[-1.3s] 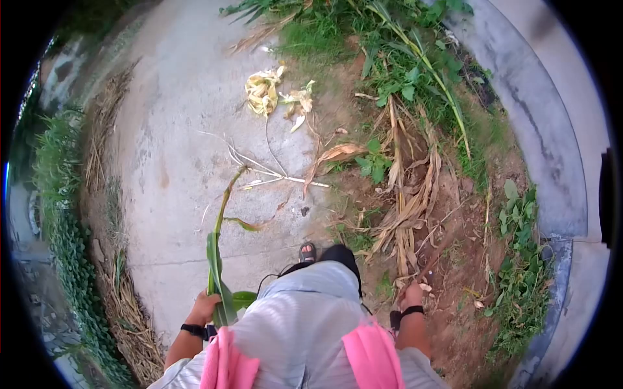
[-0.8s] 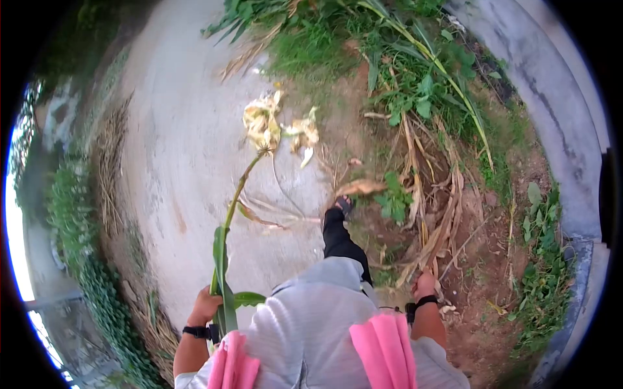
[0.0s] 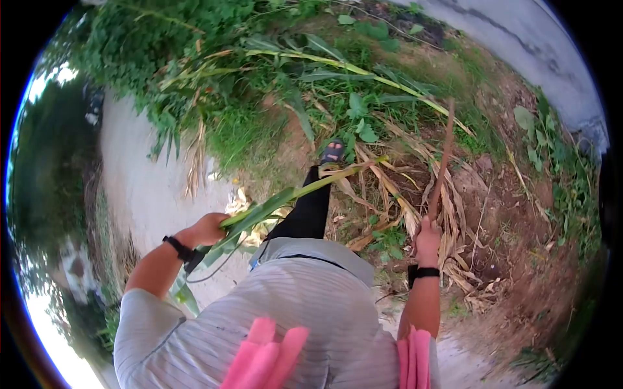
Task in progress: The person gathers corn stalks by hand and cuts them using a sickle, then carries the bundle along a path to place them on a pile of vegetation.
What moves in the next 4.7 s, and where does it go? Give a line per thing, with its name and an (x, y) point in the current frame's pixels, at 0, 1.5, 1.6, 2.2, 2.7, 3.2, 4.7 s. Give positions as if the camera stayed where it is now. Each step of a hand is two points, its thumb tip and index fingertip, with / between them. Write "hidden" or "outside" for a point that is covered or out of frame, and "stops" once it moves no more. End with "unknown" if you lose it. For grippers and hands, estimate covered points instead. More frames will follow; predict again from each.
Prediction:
wooden-handled sickle: (444, 165) (399, 94) (397, 94) (398, 89) (436, 88) (475, 159) (444, 224)
bunch of green corn stalks: (258, 212) (357, 84) (361, 86) (394, 96) (391, 90) (426, 53) (386, 84)
left hand: (224, 235)/(232, 228) (346, 83)/(354, 82) (349, 85)/(357, 84) (383, 96)/(386, 93) (388, 92)/(390, 91) (419, 52)/(422, 50) (377, 86)/(378, 83)
right hand: (425, 217)/(418, 228) (397, 138)/(402, 150) (395, 138)/(401, 149) (403, 119)/(408, 126) (419, 124)/(420, 132) (449, 170)/(440, 168) (411, 236)/(403, 235)

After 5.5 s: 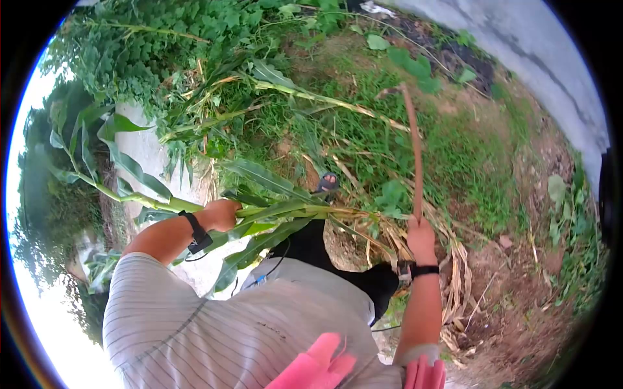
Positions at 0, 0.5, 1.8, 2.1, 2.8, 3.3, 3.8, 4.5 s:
wooden-handled sickle: (417, 156) (295, 100) (325, 169) (429, 151) (425, 162) (410, 224) (403, 283) (301, 289)
bunch of green corn stalks: (234, 212) (202, 177) (262, 126) (275, 108) (287, 113) (251, 157) (202, 232) (202, 249)
left hand: (230, 219)/(238, 213) (208, 177)/(214, 175) (264, 129)/(267, 127) (266, 111)/(273, 105) (269, 123)/(270, 120) (228, 171)/(231, 167) (197, 245)/(198, 237) (197, 262)/(200, 254)
right hand: (412, 217)/(413, 225) (304, 133)/(315, 141) (317, 256)/(325, 261) (373, 215)/(372, 224) (391, 200)/(386, 205) (371, 263)/(366, 268) (364, 332)/(353, 339) (298, 321)/(289, 325)

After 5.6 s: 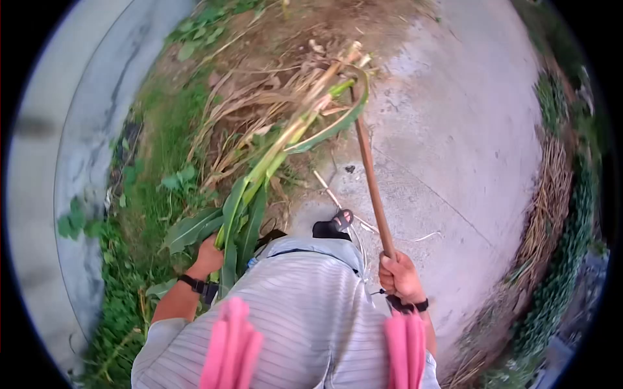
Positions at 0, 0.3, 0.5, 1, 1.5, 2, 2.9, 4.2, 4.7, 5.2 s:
wooden-handled sickle: (370, 175) (467, 145) (492, 113) (539, 118) (539, 98) (544, 85) (533, 53) (553, 64) (569, 76) (567, 73)
bunch of green corn stalks: (243, 199) (343, 141) (385, 95) (471, 75) (490, 72) (506, 60) (507, 39) (536, 45) (561, 66) (572, 81)
left hand: (240, 246)/(237, 236) (330, 168)/(325, 160) (380, 104)/(377, 98) (456, 75)/(454, 72) (487, 75)/(483, 73) (503, 59)/(502, 58) (507, 39)/(506, 38) (533, 41)/(533, 41) (563, 65)/(564, 66) (575, 79)/(576, 80)
right hand: (398, 251)/(406, 260) (477, 205)/(480, 213) (503, 165)/(501, 170) (541, 147)/(541, 152) (545, 118)/(546, 122) (548, 96)/(549, 98) (539, 61)/(540, 63) (551, 62)/(551, 63) (568, 74)/(569, 76) unknown

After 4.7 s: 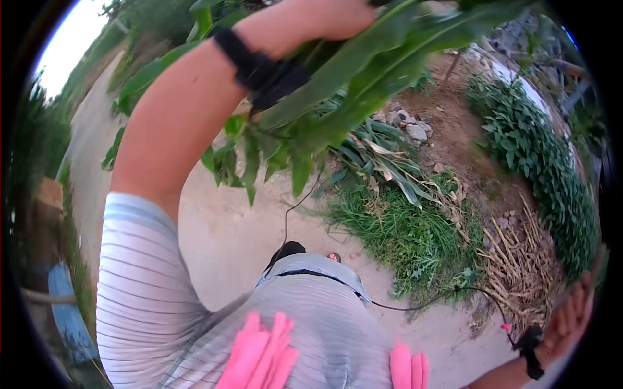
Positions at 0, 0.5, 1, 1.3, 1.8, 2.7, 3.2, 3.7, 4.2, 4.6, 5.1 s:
wooden-handled sickle: hidden (470, 32) outside outside (235, 8) (350, 80) (263, 55) (232, 75) (233, 57) (234, 40) (232, 46)
bunch of green corn stalks: (375, 49) (520, 52) outside (307, 26) (277, 37) (328, 117) (328, 117) (328, 117) (328, 117) (236, 15) (253, 18)

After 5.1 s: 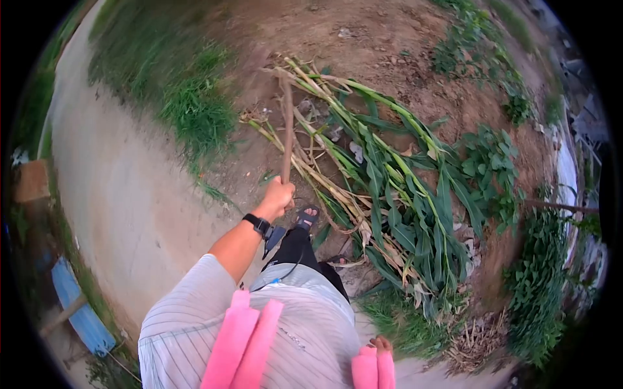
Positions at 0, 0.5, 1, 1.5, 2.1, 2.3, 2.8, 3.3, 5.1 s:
wooden-handled sickle: (288, 131) (352, 122) (287, 159) (331, 107) (332, 103) (319, 115) (319, 111) (339, 116) (270, 112)
bunch of green corn stalks: (394, 156) (399, 145) (399, 145) (399, 145) (393, 134) (397, 140) (395, 155) (387, 152) (352, 134)
left hand: (293, 188)/(292, 183) (354, 161)/(350, 161) (295, 194)/(291, 195) (345, 133)/(340, 135) (335, 140)/(333, 139) (316, 162)/(315, 161) (320, 154)/(317, 153) (353, 143)/(350, 147) (274, 149)/(268, 150)
right hand: (378, 340)/(377, 337) (356, 358)/(354, 358) (354, 347)/(352, 346) (362, 331)/(360, 331) (366, 314)/(364, 314) (364, 313)/(362, 313) (362, 317)/(360, 317) (362, 320)/(360, 320) (373, 310)/(368, 306)

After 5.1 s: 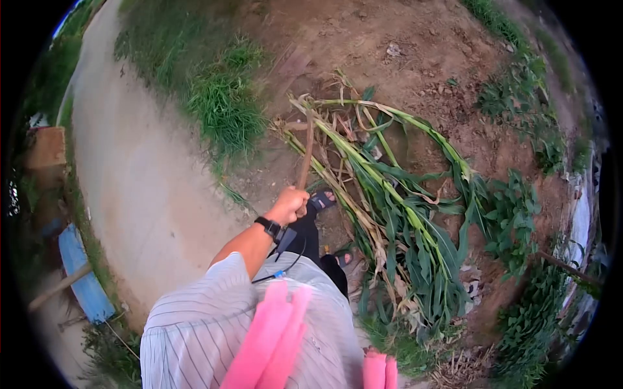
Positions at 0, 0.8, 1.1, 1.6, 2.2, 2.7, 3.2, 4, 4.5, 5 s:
wooden-handled sickle: (308, 154) (294, 141) (303, 140) (325, 80) (277, 160) (282, 176) (285, 161) (407, 359) outside outside
left hand: (308, 197)/(301, 197) (298, 181)/(296, 184) (305, 173)/(303, 177) (311, 126)/(307, 129) (280, 193)/(271, 195) (274, 206)/(269, 211) (283, 190)/(284, 189) (385, 356)/(387, 353) outside outside
right hand: (371, 352)/(368, 349) (373, 334)/(371, 331) (373, 334)/(371, 331) (366, 333)/(365, 330) (355, 339)/(354, 337) (339, 350)/(339, 346) (294, 365)/(294, 360) (276, 387)/(277, 383) outside outside

